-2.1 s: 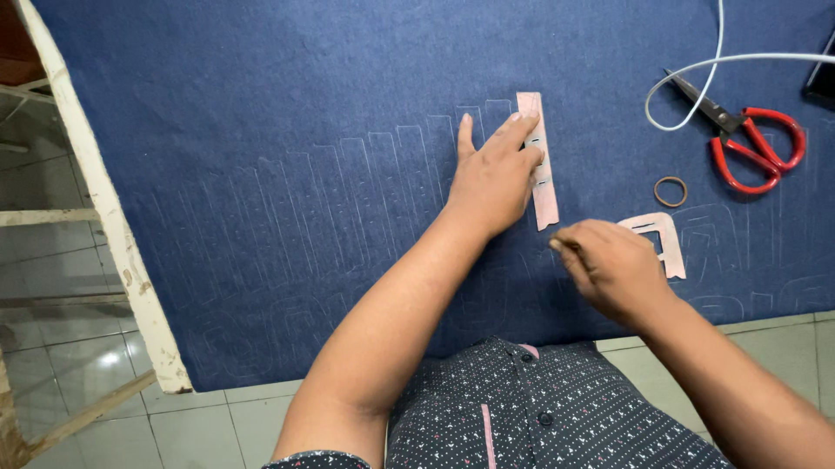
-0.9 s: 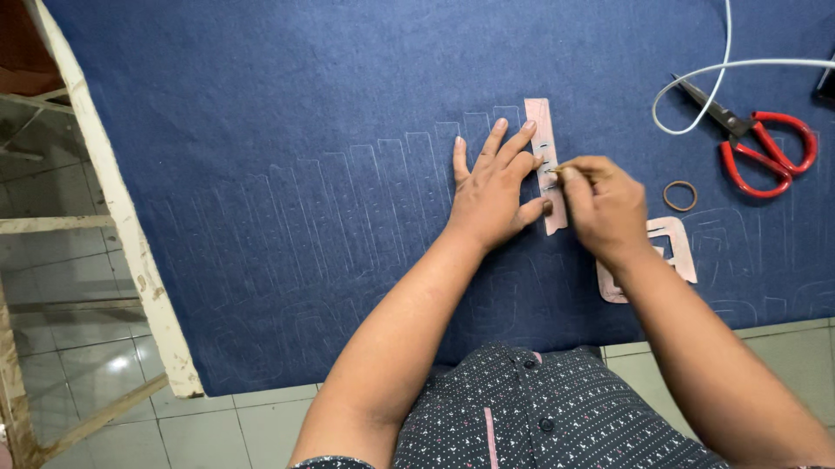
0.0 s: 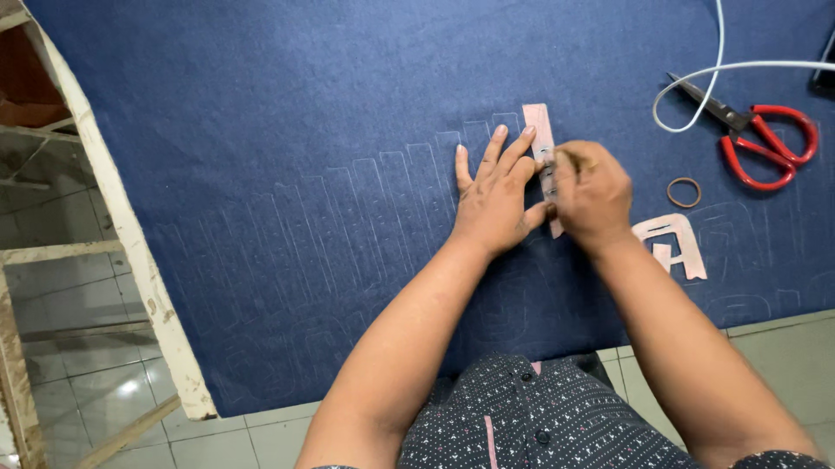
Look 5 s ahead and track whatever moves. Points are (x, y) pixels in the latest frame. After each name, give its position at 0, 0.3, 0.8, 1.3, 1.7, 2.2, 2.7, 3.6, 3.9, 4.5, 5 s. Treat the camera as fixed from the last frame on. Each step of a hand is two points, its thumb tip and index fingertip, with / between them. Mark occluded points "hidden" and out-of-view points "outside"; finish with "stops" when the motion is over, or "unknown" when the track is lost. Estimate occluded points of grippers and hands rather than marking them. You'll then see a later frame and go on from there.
pink straight strip template: (544, 169) (542, 170) (607, 174) (589, 187) (614, 164) (600, 163) (601, 160) (599, 158) (598, 158) (592, 153) (578, 139)
thin gold marking pen: (558, 156) (620, 174) (709, 200) (567, 242) (594, 212) (593, 204) (601, 203) (600, 204) (602, 204) (580, 181) (561, 161)
pink interlocking curved template: (665, 251) (665, 251) outside outside stops
left hand: (554, 212)/(540, 170) (538, 209)/(529, 169) outside/(812, 427) unknown
right hand: (562, 152)/(560, 149) (596, 210)/(579, 192) (691, 213)/(695, 175) (568, 248)/(554, 212) (591, 217)/(577, 185) (583, 213)/(577, 172) (585, 222)/(579, 169) (586, 223)/(580, 171) (591, 217)/(579, 172) (597, 167)/(588, 149) (565, 172)/(560, 165)

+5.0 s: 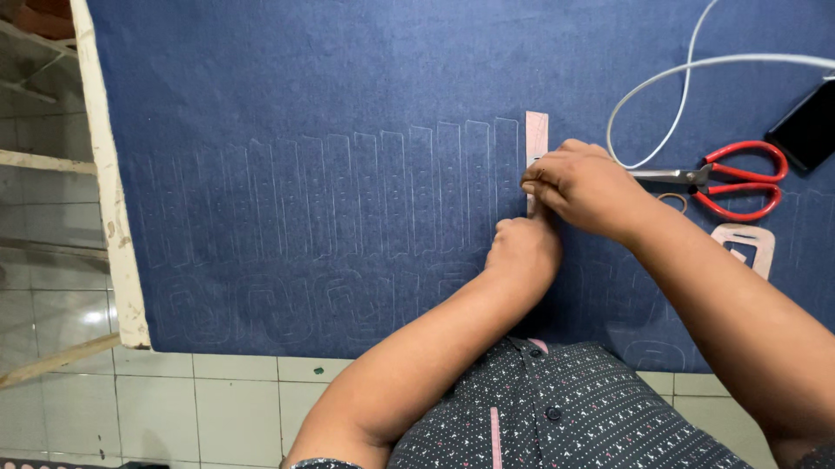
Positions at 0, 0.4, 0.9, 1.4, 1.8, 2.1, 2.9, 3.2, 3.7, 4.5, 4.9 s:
pink straight strip template: (536, 159) (538, 164) (539, 163) (537, 165) (539, 175) stops
thin gold marking pen: (530, 180) (537, 117) (545, 111) (545, 111) (556, 115) (557, 158) (561, 257) (556, 255) (544, 239) (556, 187) (546, 182)
left hand: (539, 227)/(534, 210) (543, 226)/(538, 214) (543, 222)/(541, 212) (533, 217)/(537, 181) (531, 220)/(539, 175) (531, 233)/(542, 172) (529, 227)/(536, 179) (528, 196)/(536, 181) (524, 202)/(536, 178) (528, 218)/(524, 183) (526, 218)/(525, 183)
right hand: (531, 191)/(529, 183) (535, 116)/(534, 113) (543, 112)/(540, 108) (547, 112)/(544, 106) (557, 116)/(558, 113) (561, 234)/(558, 224) (551, 264)/(544, 250) (546, 259)/(539, 245) (543, 238)/(544, 230) (554, 190)/(554, 184) (545, 185)/(547, 179)

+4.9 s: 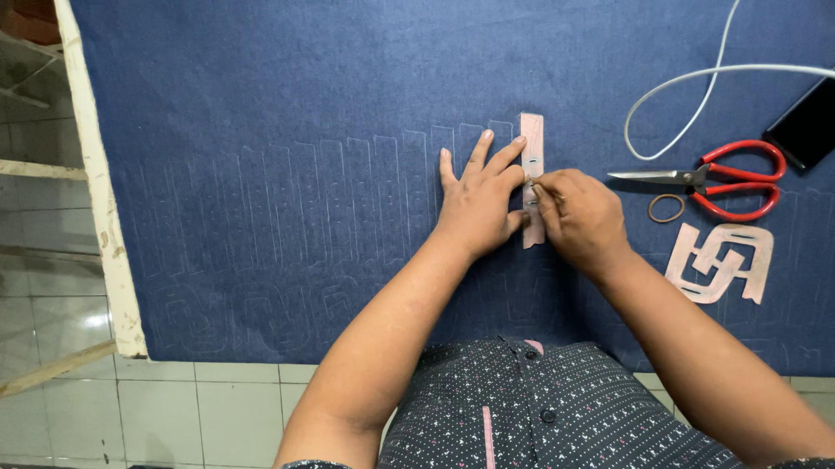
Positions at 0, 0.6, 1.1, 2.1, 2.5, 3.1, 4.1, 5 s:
pink straight strip template: (532, 179) (531, 179) (555, 178) (557, 178) (556, 177) (555, 167) (560, 166) (562, 176)
thin gold marking pen: (543, 184) (550, 162) (585, 217) (576, 223) (575, 226) (571, 161) (563, 112) hidden
left hand: (524, 220)/(522, 184) (523, 219)/(520, 184) (544, 220)/(548, 160) (546, 229)/(549, 162) (548, 229)/(551, 164) (560, 223)/(552, 190) (565, 226)/(559, 213) (559, 226)/(557, 194)
right hand: (542, 186)/(544, 180) (545, 164)/(547, 160) (576, 230)/(576, 200) (563, 245)/(568, 202) (563, 245)/(567, 202) (568, 172)/(570, 163) (560, 117)/(565, 114) (589, 224)/(588, 215)

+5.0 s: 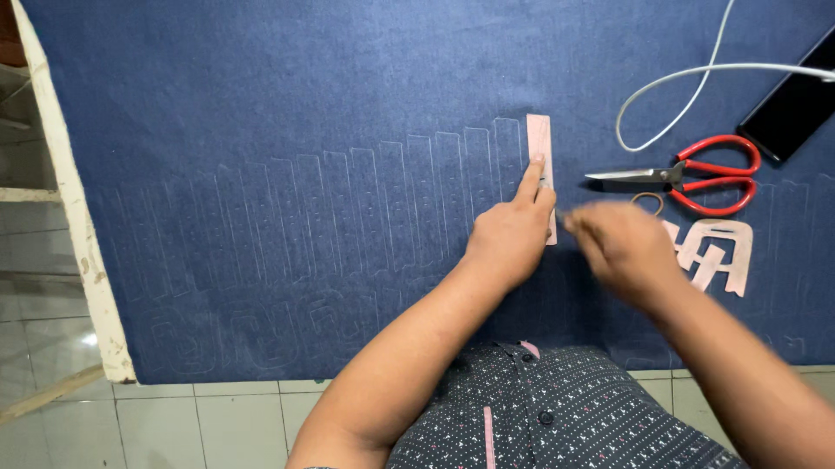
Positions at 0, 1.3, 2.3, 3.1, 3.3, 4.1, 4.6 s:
pink straight strip template: (544, 177) (540, 179) (540, 181) (541, 182) (541, 182) (536, 180) (566, 180)
thin gold marking pen: hidden (567, 262) (575, 211) (577, 185) (558, 183) (589, 198) (606, 207)
red-handled scissors: (673, 176) (673, 176) (673, 176) (673, 176) (673, 176) (672, 172) (723, 151)
left hand: (544, 228)/(540, 195) (537, 222)/(542, 174) (533, 218)/(538, 178) (532, 217)/(531, 185) (533, 218)/(530, 186) (531, 216)/(536, 164) (559, 216)/(563, 163)
right hand: (573, 225)/(571, 215) (561, 266)/(564, 258) (570, 214)/(568, 207) (569, 187)/(568, 181) (558, 186)/(560, 181) (614, 195)/(615, 167) (595, 219)/(602, 189)

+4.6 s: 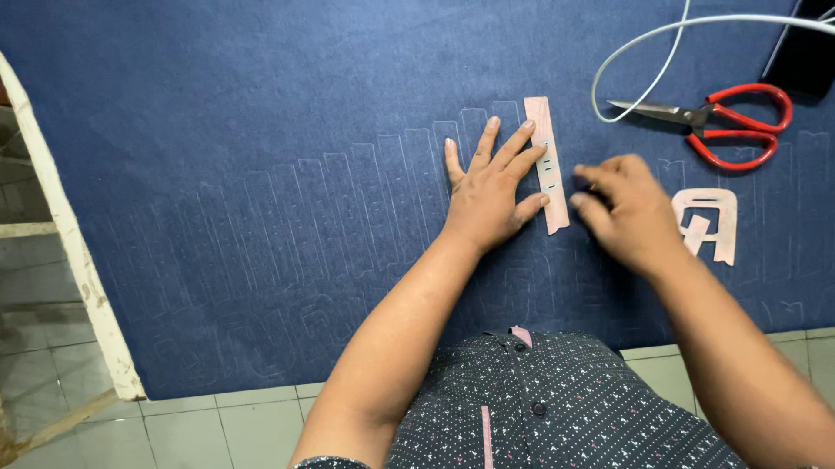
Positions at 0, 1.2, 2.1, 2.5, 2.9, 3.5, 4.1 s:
thin gold marking pen: (591, 188) (576, 211) (547, 167) (544, 130) (541, 90) (564, 166) (587, 239)
left hand: (543, 201)/(542, 148) (546, 222)/(541, 151) (558, 224)/(545, 194) (561, 220)/(557, 195) (555, 213)/(555, 190) (550, 218)/(549, 168) (545, 216)/(547, 164)
right hand: (581, 201)/(585, 170) (563, 230)/(561, 185) (546, 179)/(546, 173) (544, 145)/(544, 138) (542, 93)/(546, 90) (583, 207)/(581, 198) (581, 243)/(583, 233)

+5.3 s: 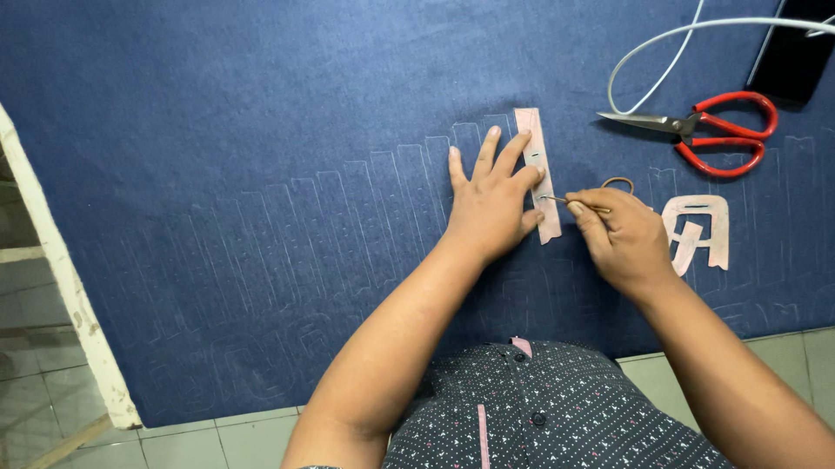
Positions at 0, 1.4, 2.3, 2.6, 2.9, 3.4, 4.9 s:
pink straight strip template: (539, 175) (537, 173) (526, 169) (551, 166) (554, 165) stops
thin gold marking pen: (579, 203) (556, 158) (575, 197) (580, 208) (586, 221) stops
red-handled scissors: (685, 126) (685, 126) (703, 89) (736, 67) stops
pink interlocking curved template: (688, 236) (688, 236) (770, 176) (759, 164) stops
brown rubber band: (617, 188) hidden (626, 141) (619, 156) stops
black smartphone: (793, 52) (793, 52) outside outside stops
left hand: (538, 220)/(534, 182) (536, 218)/(526, 182) (530, 213)/(522, 151) (548, 208)/(545, 147) (545, 204)/(543, 144) (547, 202)/(550, 146) (556, 213)/(550, 149)
right hand: (577, 207)/(574, 200) (552, 161)/(554, 155) (662, 142)/(667, 118) (646, 161)/(658, 137) (579, 222)/(576, 191) stops

